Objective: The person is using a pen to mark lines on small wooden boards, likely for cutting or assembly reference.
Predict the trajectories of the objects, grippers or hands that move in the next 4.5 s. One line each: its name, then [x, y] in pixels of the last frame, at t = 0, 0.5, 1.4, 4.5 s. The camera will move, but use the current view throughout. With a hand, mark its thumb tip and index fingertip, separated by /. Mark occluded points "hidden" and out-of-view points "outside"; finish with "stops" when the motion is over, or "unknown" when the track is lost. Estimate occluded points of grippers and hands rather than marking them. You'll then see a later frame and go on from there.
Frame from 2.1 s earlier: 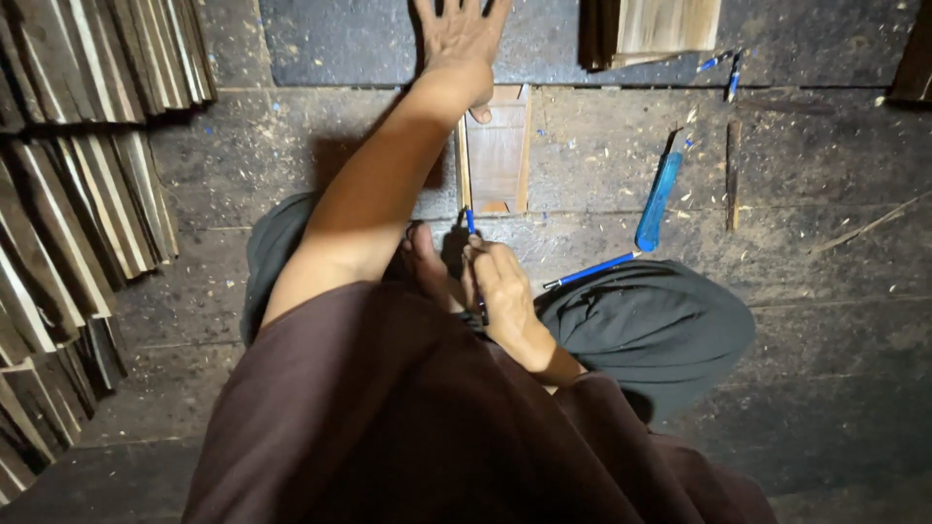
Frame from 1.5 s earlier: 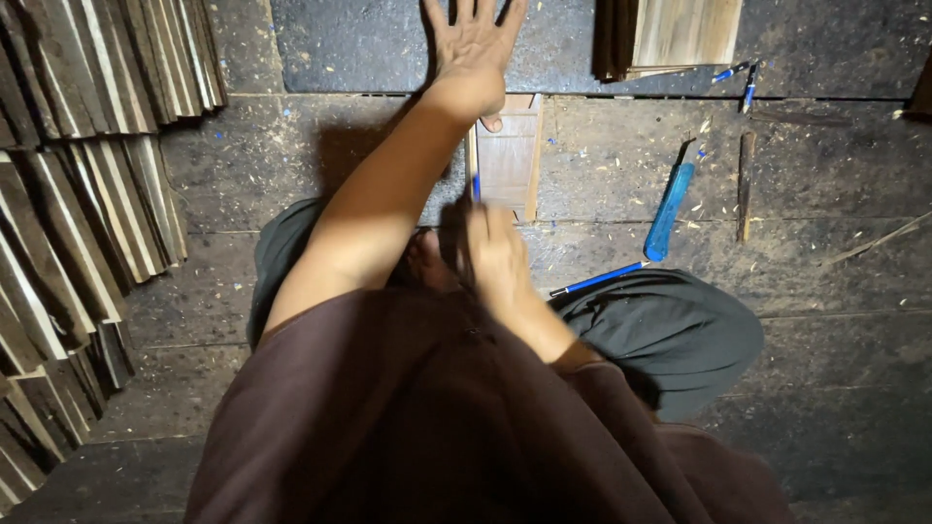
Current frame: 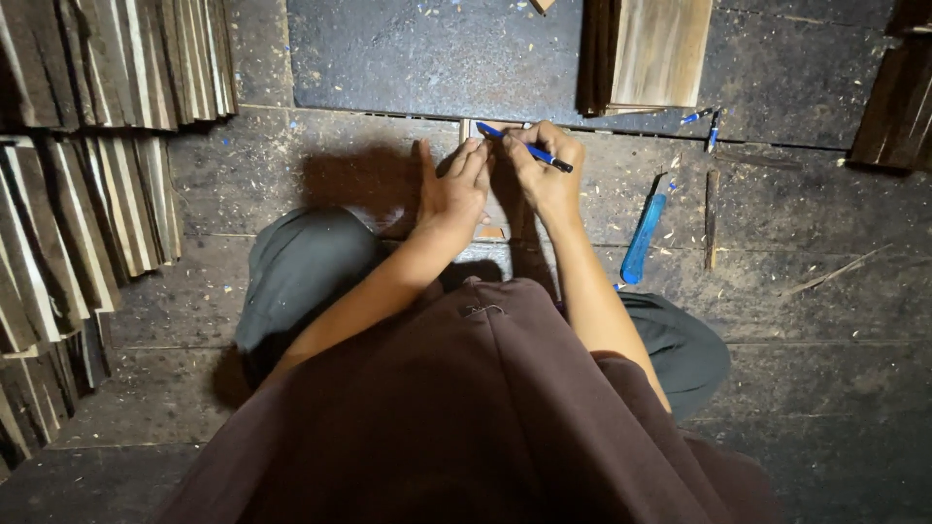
blue mechanical pen: [524, 147] [527, 110] [559, 107] [566, 258]
left hand: [484, 197]/[486, 151] [447, 163]/[470, 138] [472, 199]/[480, 159] [485, 148]/[479, 124]
right hand: [508, 139]/[515, 141] [511, 106]/[520, 119] [542, 111]/[544, 109] [549, 238]/[552, 246]

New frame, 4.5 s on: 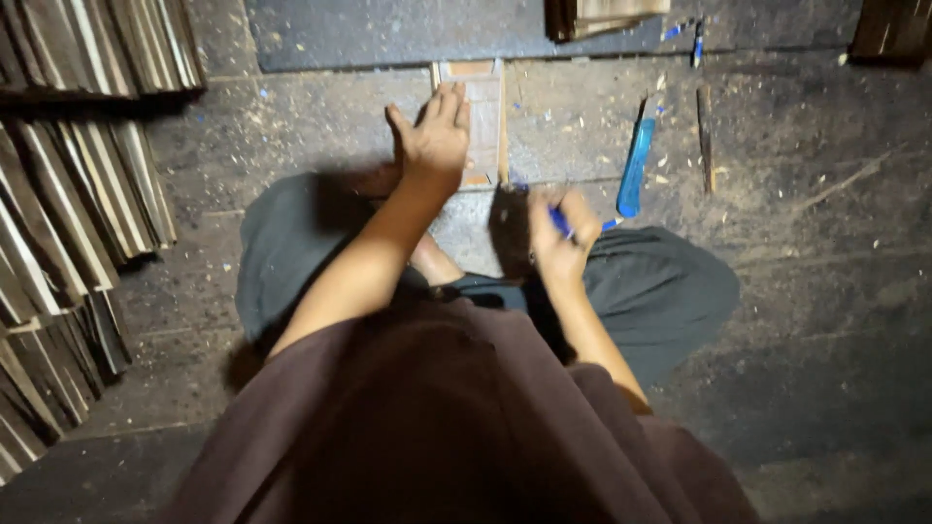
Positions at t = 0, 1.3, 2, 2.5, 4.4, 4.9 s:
blue mechanical pen: [553, 214] [480, 222] [466, 209] [520, 233] [547, 269] [554, 270]
notched brown wooden template: [475, 124] [475, 124] [475, 124] [497, 158] [566, 206] [566, 206]
reddish wooden board with pale edges: [472, 124] [472, 124] [472, 124] [478, 164] hidden hidden
left hand: [465, 107]/[457, 82] [472, 86]/[464, 98] [482, 117]/[503, 29] [462, 165]/[434, 138] unknown
right hand: [534, 194]/[539, 203] [473, 221]/[471, 208] [443, 226]/[459, 206] [476, 210]/[511, 170] [526, 237]/[529, 229] [533, 240]/[537, 230]

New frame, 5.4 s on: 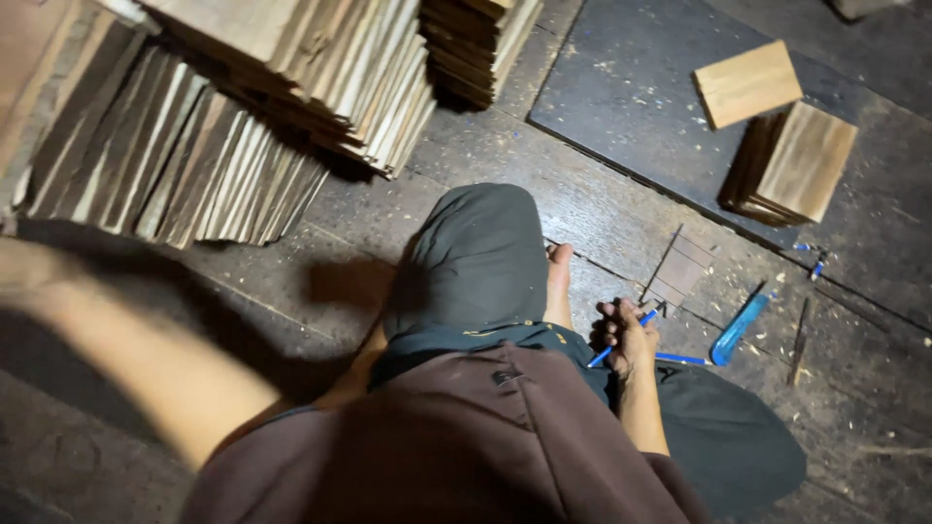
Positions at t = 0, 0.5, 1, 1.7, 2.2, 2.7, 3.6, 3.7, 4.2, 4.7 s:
blue mechanical pen: [626, 336] [621, 334] [655, 314] [736, 212] [623, 319] [621, 309] [658, 296] [661, 299] [684, 284] [666, 288]
wooden board with one pale streaked face and one reddish face: [807, 160] [807, 160] [807, 160] [760, 173] [675, 212] [638, 207] [652, 213] [651, 217] [695, 210] [689, 202]
left hand: outside [68, 166]/outside [71, 303]/[32, 315] [561, 284]/[569, 256] [592, 224]/[590, 207] [585, 228]/[580, 191] [590, 233]/[577, 199] [583, 236]/[576, 206] [600, 237]/[580, 260] [607, 244]/[610, 231]
right hand: [620, 300]/[622, 301] [619, 305]/[618, 299] [646, 295]/[642, 298] [689, 209]/[745, 211] [691, 293]/[639, 276] [615, 290]/[615, 295] [650, 285]/[667, 252] [643, 291]/[670, 257] [659, 256]/[666, 281] [658, 264]/[656, 272]

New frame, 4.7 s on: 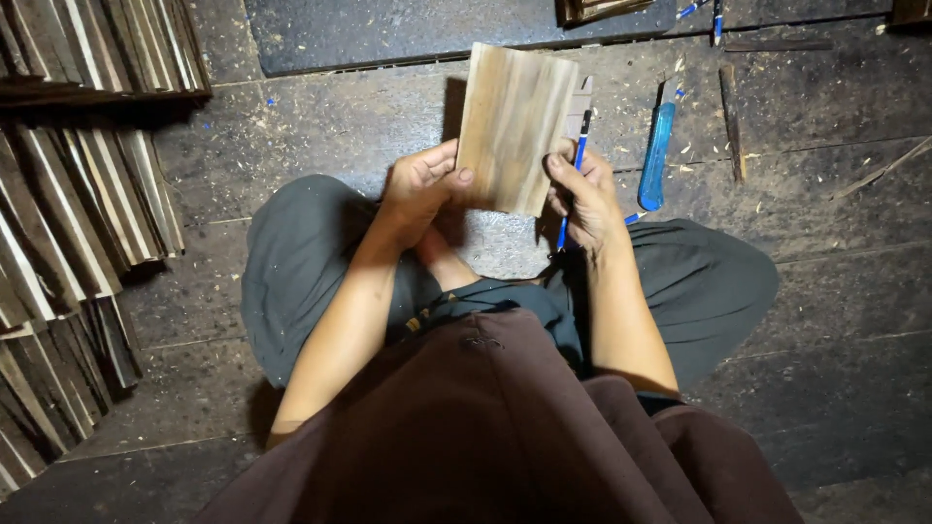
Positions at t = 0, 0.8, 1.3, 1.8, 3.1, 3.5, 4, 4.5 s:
blue mechanical pen: [574, 179] [487, 200] [503, 189] [506, 181] [538, 192] [540, 170] [520, 167] [573, 149]
notched brown wooden template: [580, 105] [580, 105] [580, 105] [580, 105] [580, 105] [580, 105] [580, 105] [559, 123]
wooden board with one pale streaked face and one reddish face: [514, 130] [456, 125] [460, 129] [464, 123] [496, 117] [482, 124] [472, 115] [468, 113]
left hand: [472, 172]/[472, 138] [417, 140]/[411, 111] [426, 146]/[418, 115] [431, 144]/[420, 107] [448, 147]/[458, 111] [439, 150]/[447, 123] [444, 170]/[433, 97] [434, 152]/[441, 104]
right hand: [550, 155]/[554, 161] [469, 200]/[482, 177] [479, 196]/[502, 164] [478, 190]/[503, 152] [502, 184]/[508, 171] [492, 194]/[523, 146] [487, 185]/[519, 140] [533, 172]/[581, 132]

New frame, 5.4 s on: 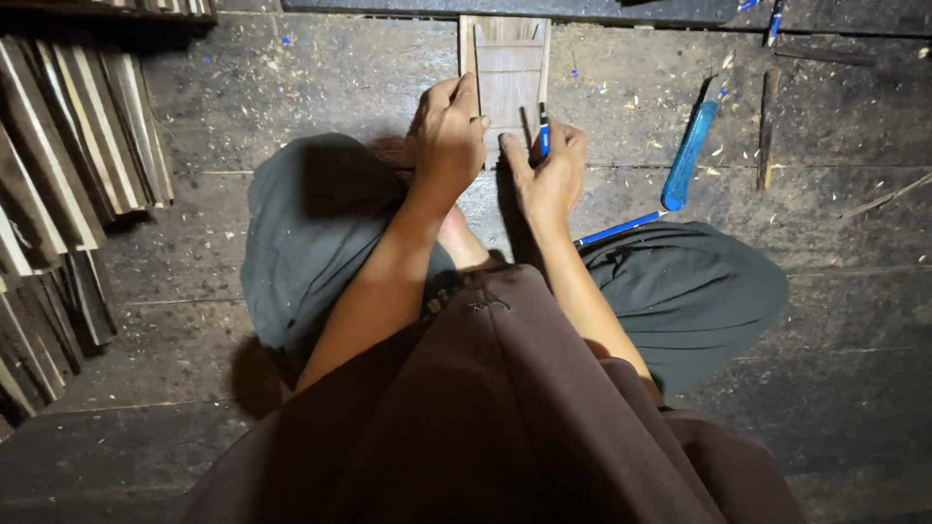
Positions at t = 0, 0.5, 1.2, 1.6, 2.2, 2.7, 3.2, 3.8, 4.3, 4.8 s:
blue mechanical pen: [545, 137] [556, 162] [511, 141] [559, 152] [563, 146] [529, 157] [527, 147] [560, 149] [540, 148] [534, 150]
notched brown wooden template: [508, 84] [498, 93] [395, 49] [408, 57] [492, 88] [506, 94] [501, 79] [506, 91] stops
wooden board with one pale streaked face and one reddish face: [504, 90] [526, 94] [518, 98] [515, 96] [501, 83] stops
left hand: [482, 120]/[472, 78] [504, 140]/[471, 64] [414, 58]/[349, 11] [428, 60]/[372, 8] [502, 124]/[459, 60] [487, 127]/[477, 81] [479, 131]/[472, 72] [448, 144]/[473, 62] [456, 135]/[476, 64] [453, 142]/[478, 63]
right hand: [507, 141]/[548, 117] [528, 142]/[527, 118] [489, 153]/[509, 114] [511, 168]/[559, 128] [538, 154]/[551, 121] [515, 166]/[536, 129] [523, 141]/[532, 110] [513, 174]/[550, 123] [507, 160]/[534, 121] [508, 158]/[533, 122]

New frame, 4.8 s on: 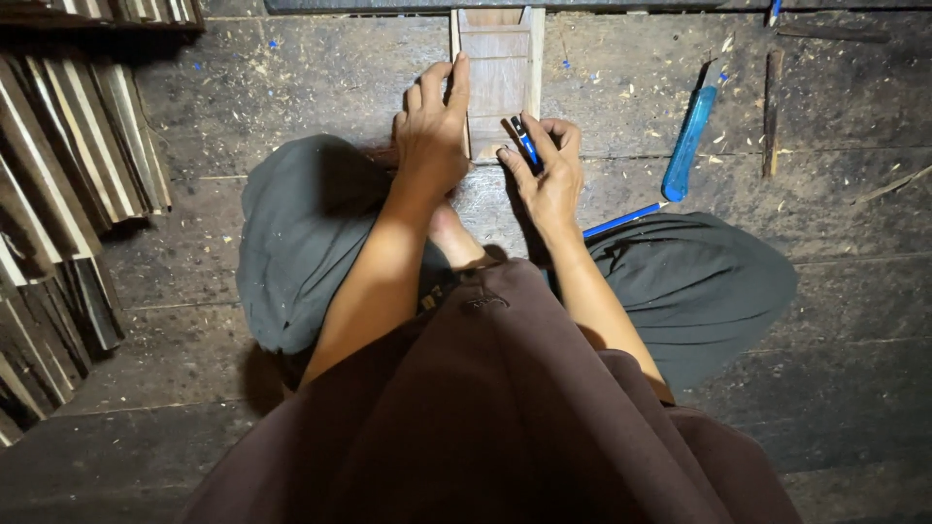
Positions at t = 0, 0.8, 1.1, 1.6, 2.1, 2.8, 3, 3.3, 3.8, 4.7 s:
blue mechanical pen: [527, 146] [573, 152] [630, 163] [574, 100] [576, 105] [579, 130] [577, 155] [584, 56] [584, 44] [579, 196]
left hand: [446, 140]/[466, 59] [458, 160]/[439, 39] [468, 130]/[456, 53] [498, 154]/[497, 90] [500, 148]/[497, 86] [498, 151]/[494, 91] [498, 151]/[495, 91] [500, 148]/[499, 90] [503, 147]/[498, 89] [491, 138]/[489, 86]
right hand: [501, 154]/[525, 117] [552, 141]/[550, 128] [661, 140]/[615, 134] [565, 92]/[570, 82] [560, 98]/[568, 118] [572, 119]/[575, 135] [561, 145]/[562, 147] [571, 39]/[573, 65] [573, 32]/[568, 46] [564, 189]/[560, 198]

